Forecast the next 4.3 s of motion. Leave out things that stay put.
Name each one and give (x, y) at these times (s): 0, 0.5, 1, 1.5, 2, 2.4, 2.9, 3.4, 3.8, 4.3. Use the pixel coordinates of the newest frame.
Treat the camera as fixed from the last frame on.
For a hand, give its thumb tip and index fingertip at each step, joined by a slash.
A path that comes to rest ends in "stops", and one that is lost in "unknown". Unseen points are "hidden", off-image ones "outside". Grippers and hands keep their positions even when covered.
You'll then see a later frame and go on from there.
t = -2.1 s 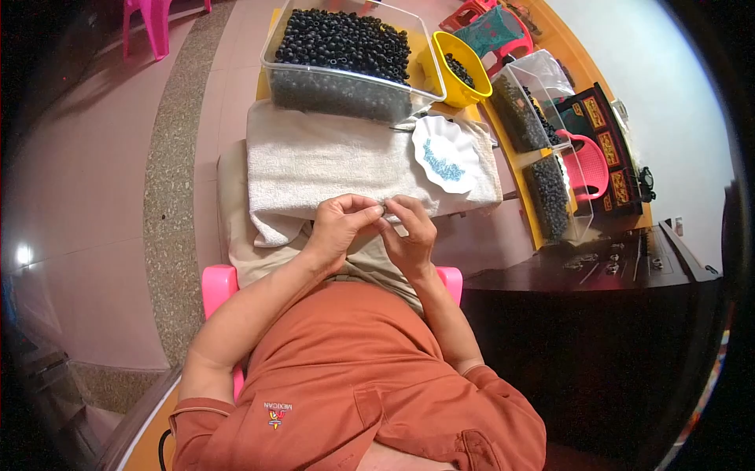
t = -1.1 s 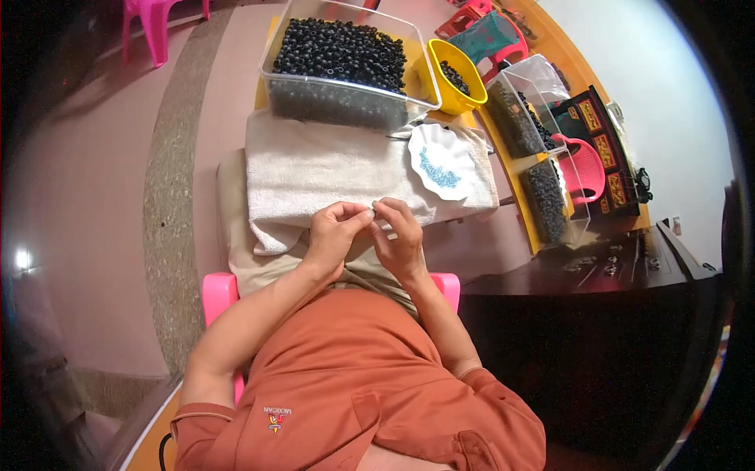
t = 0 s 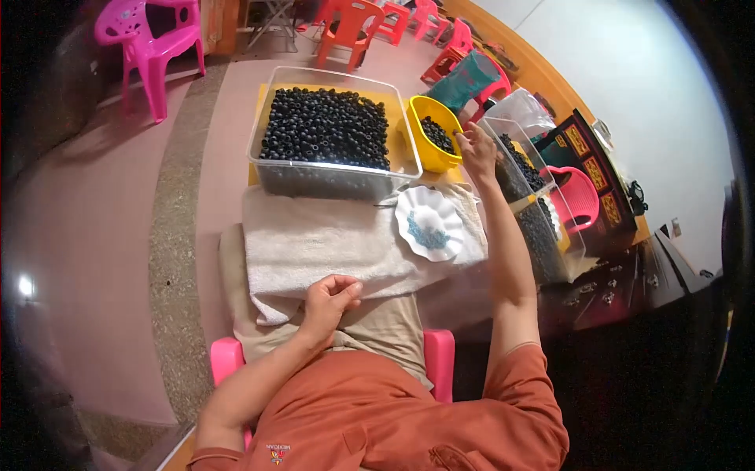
small black plastic socket: hidden hidden hidden hidden (359, 131) (350, 261) (358, 272) (362, 279) (362, 275) (358, 272)
left hand: (357, 285)/(358, 283) (359, 286)/(358, 283) (359, 286)/(358, 284) (356, 283)/(356, 282) (352, 276)/(353, 274) (342, 265)/(347, 258) (350, 272)/(352, 268) stops
right hand: (460, 134)/(464, 125) (376, 163)/(366, 152) (362, 178)/(355, 176) (355, 179)/(347, 174) (363, 144)/(360, 138) (352, 267)/(350, 256) (359, 283)/(360, 267) (361, 288)/(361, 270) (366, 286)/(361, 269) (368, 279)/(367, 273)

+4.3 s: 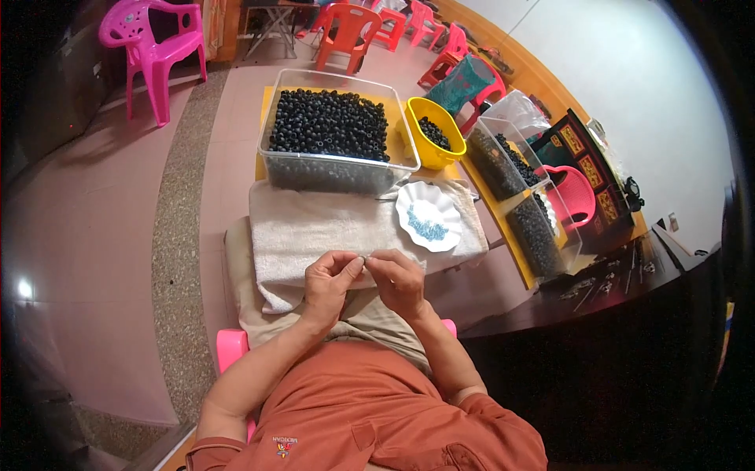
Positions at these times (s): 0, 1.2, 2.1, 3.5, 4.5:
right hand: (373, 267)/(372, 261) (369, 261)/(365, 255) (372, 255)/(370, 242) (443, 221)/(438, 217) (438, 214)/(435, 210)

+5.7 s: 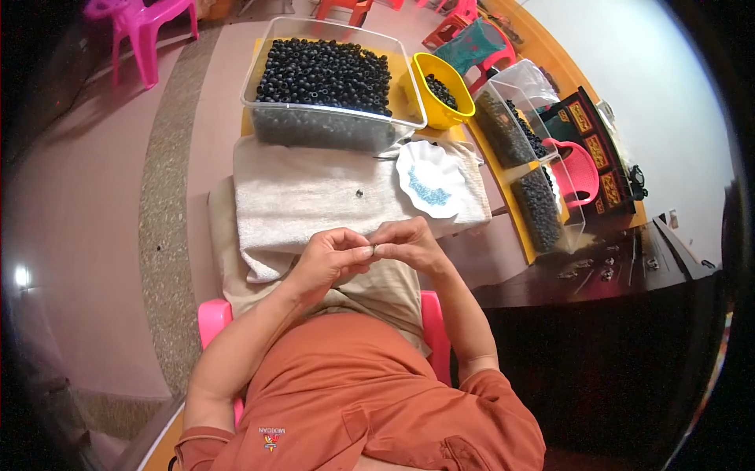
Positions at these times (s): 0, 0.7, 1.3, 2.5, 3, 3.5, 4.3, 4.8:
small black plastic socket: (373, 248) (356, 231) hidden hidden hidden (363, 230) (356, 228) hidden
small metal insert: (359, 193) (359, 193) hidden (363, 208) (363, 222) hidden hidden hidden
left hand: (366, 249)/(367, 246) (350, 227)/(347, 227) (350, 226)/(346, 227) (350, 227)/(346, 227) (355, 229)/(351, 229) (356, 232)/(353, 231) (350, 229)/(346, 228) (352, 233)/(344, 232)
right hand: (377, 252)/(372, 245) (372, 203)/(367, 195) (365, 197)/(360, 191) (366, 214)/(366, 206) (368, 227)/(365, 217) (369, 234)/(365, 227) (357, 238)/(358, 220) (358, 243)/(359, 225)

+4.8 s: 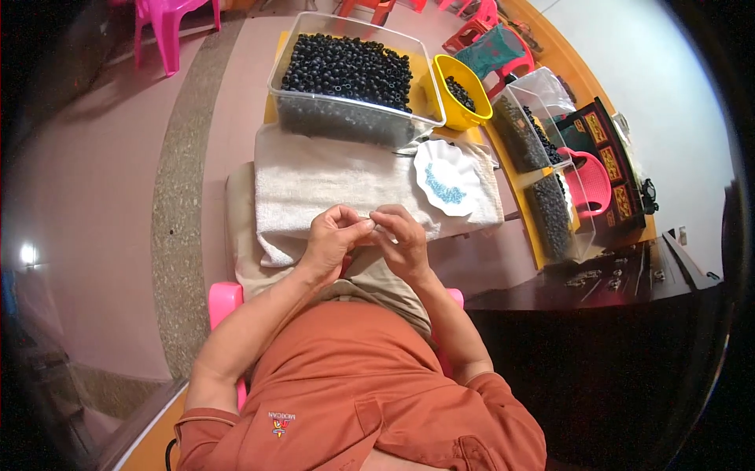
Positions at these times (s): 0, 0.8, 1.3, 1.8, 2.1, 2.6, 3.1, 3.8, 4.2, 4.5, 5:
right hand: (373, 234)/(375, 216) (374, 230)/(381, 204) (373, 231)/(377, 210) (371, 235)/(376, 209) (372, 237)/(378, 211) (378, 241)/(378, 223) (388, 233)/(384, 225) (388, 232)/(387, 225) (386, 233)/(387, 218) (380, 231)/(386, 216) (376, 233)/(378, 217)

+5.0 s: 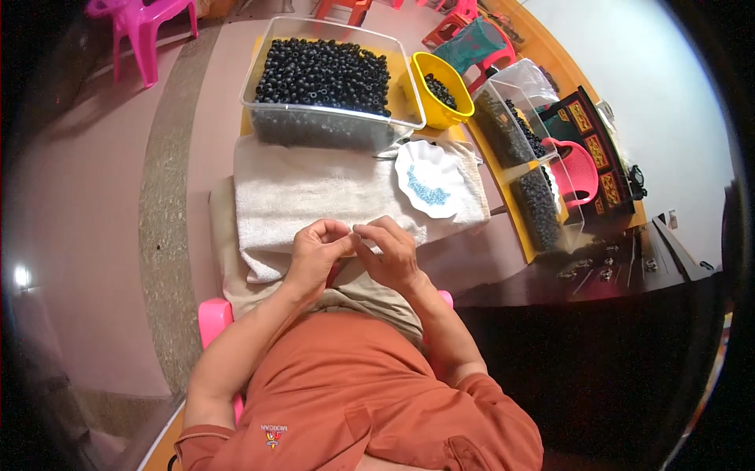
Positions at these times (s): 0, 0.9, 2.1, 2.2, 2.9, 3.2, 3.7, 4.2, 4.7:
small black plastic socket: hidden hidden hidden hidden hidden (372, 102) (353, 229) (357, 233) (357, 235)
right hand: (359, 243)/(360, 227) (472, 96)/(477, 88) (369, 124)/(358, 113) (364, 126)/(355, 121) (367, 118)/(356, 113) (372, 123)/(369, 104) (349, 241)/(350, 221) (357, 246)/(352, 225) (355, 247)/(356, 228)

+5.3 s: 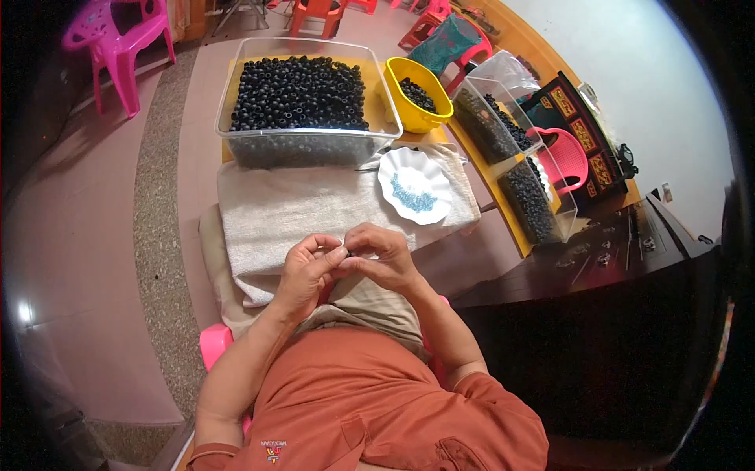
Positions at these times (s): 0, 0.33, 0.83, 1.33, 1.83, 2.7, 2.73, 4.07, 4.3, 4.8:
right hand: (346, 265)/(347, 248) (348, 268)/(346, 251) (351, 263)/(348, 249) (354, 256)/(353, 242) (425, 184)/(421, 179) (418, 178)/(415, 174) (419, 177)/(416, 172) (357, 263)/(353, 254) (353, 270)/(341, 239) (365, 116)/(357, 109)

